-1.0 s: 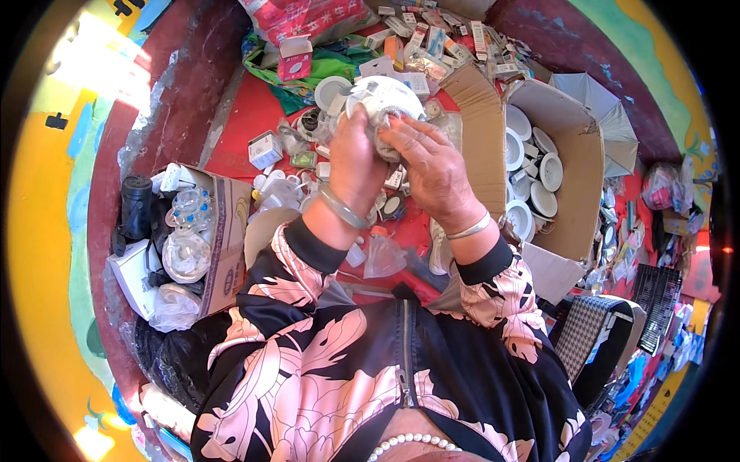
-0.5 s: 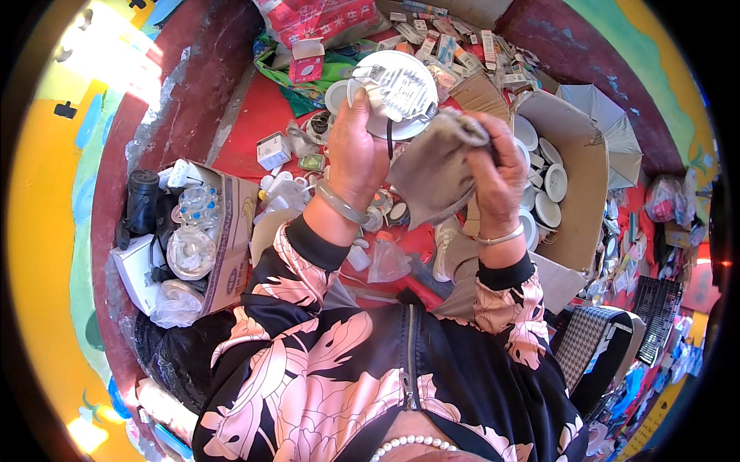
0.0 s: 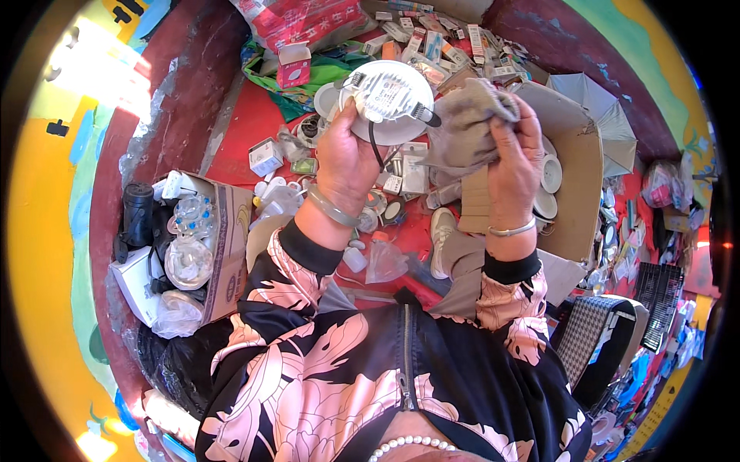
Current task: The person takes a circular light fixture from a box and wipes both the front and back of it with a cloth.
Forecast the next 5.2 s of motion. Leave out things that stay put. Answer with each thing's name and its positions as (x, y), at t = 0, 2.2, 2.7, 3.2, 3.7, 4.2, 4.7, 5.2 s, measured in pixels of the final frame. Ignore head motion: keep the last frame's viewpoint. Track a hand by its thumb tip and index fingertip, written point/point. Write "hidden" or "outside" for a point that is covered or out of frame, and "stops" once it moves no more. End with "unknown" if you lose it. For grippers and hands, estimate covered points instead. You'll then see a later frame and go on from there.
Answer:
round white light fixture: (387, 102) (435, 148) (395, 111) (388, 115) (387, 108) (404, 113) (417, 119) (430, 169)
grey cloth: (465, 129) (475, 153) (472, 135) (438, 146) (421, 170) (470, 128) (463, 150) (456, 143)
left hand: (356, 99)/(379, 82) (419, 135)/(435, 126) (361, 105)/(382, 91) (357, 108)/(375, 96) (354, 103)/(376, 90) (366, 103)/(387, 90) (376, 100)/(402, 94) (423, 149)/(437, 152)
right hand: (496, 121)/(502, 96) (478, 140)/(477, 124) (489, 133)/(490, 113) (455, 145)/(443, 131) (445, 148)/(437, 134) (507, 118)/(494, 98) (465, 140)/(454, 115) (457, 157)/(449, 139)

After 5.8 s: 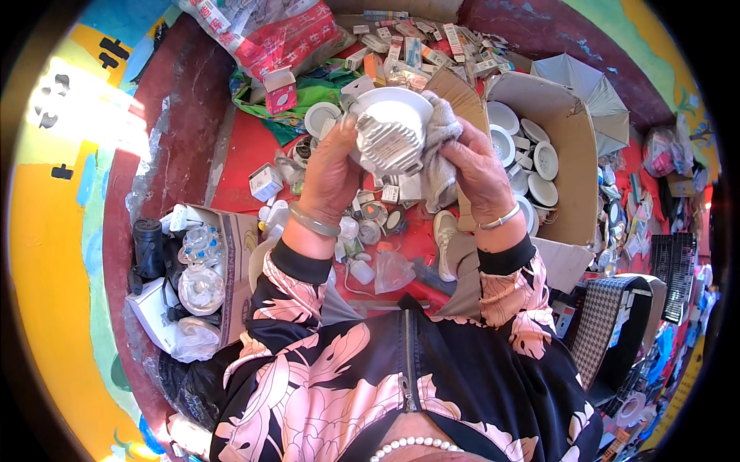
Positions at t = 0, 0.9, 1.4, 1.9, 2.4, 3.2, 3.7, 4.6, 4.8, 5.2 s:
round white light fixture: (391, 129) (366, 129) (392, 152) (395, 153) (388, 127) (388, 146) (357, 126) (394, 156) (373, 134) (393, 154)
grey cloth: (441, 150) (467, 107) (401, 134) (406, 121) (377, 159) (431, 118) (372, 160) (411, 137) (390, 154) (420, 135)
left hand: (347, 117)/(375, 109) (302, 126)/(364, 93) (369, 162)/(403, 117) (355, 146)/(391, 109) (331, 139)/(392, 117) (331, 130)/(391, 108) (304, 130)/(361, 102) (354, 149)/(392, 112) (330, 140)/(373, 105) (359, 150)/(395, 109)
right hand: (440, 142)/(427, 120) (477, 123)/(479, 100) (419, 158)/(409, 129) (431, 150)/(419, 123) (409, 171)/(388, 157) (456, 132)/(442, 107) (404, 175)/(383, 155) (430, 152)/(415, 130) (415, 169)/(398, 146) (436, 148)/(428, 128)

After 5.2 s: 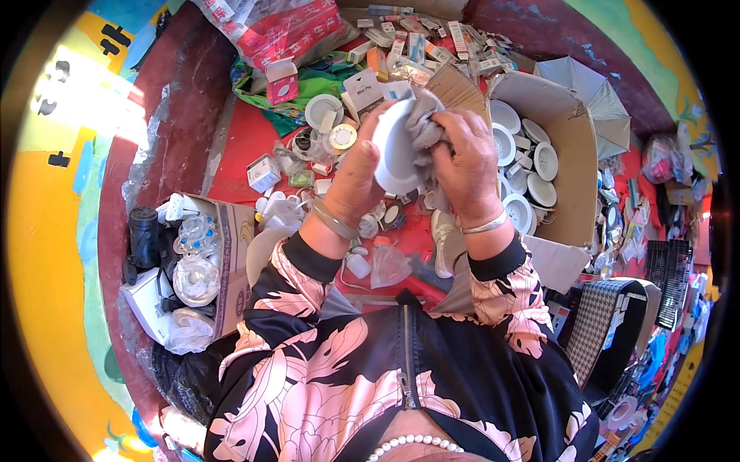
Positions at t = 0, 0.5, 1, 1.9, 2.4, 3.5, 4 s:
round white light fixture: (398, 147) (403, 149) (401, 146) (419, 89) (564, 156) (518, 182) (519, 183)
grey cloth: (424, 129) (428, 127) (441, 137) (443, 180) (569, 205) (532, 208) (528, 208)
left hand: (364, 141)/(400, 103) (367, 145)/(402, 103) (355, 132)/(393, 109) (315, 108)/(350, 67) (355, 101)/(390, 90) (389, 123)/(407, 121) (396, 127)/(413, 125)
right hand: (440, 143)/(433, 122) (443, 142)/(439, 120) (450, 129)/(453, 103) (444, 122)/(430, 119) (573, 175)/(568, 171) (525, 190)/(528, 196) (526, 192)/(532, 197)

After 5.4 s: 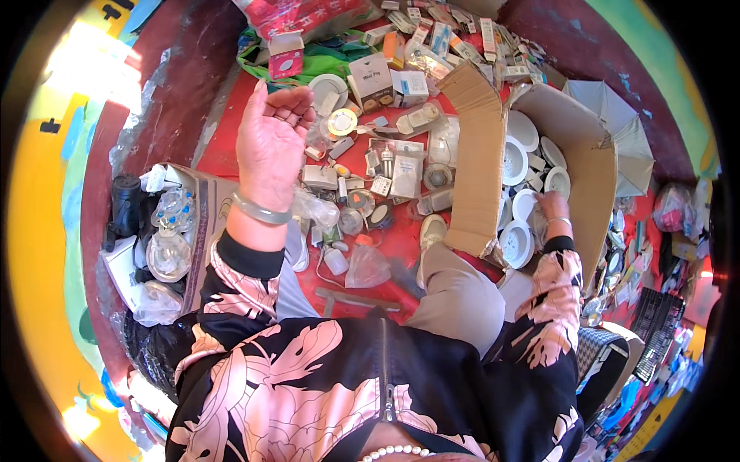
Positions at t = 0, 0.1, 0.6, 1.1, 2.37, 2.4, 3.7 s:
grey cloth: (540, 222) (549, 208) (450, 207) (498, 193) (473, 246) (473, 246) (480, 251)
small clear plastic case: (406, 177) (406, 177) (406, 177) (406, 177) (405, 177) (407, 179) (404, 162)
left hand: (263, 87)/(285, 91) (255, 90)/(269, 101) (264, 103)/(278, 100) (349, 168)/(348, 171) (396, 204)/(397, 189) (397, 207)/(399, 193) (382, 157)/(378, 156)
right hand: (535, 195)/(546, 198) (548, 174)/(553, 180) (505, 150)/(481, 141) (530, 161)/(517, 151) (498, 179)/(480, 175) (498, 179)/(481, 176) (503, 188)/(485, 180)

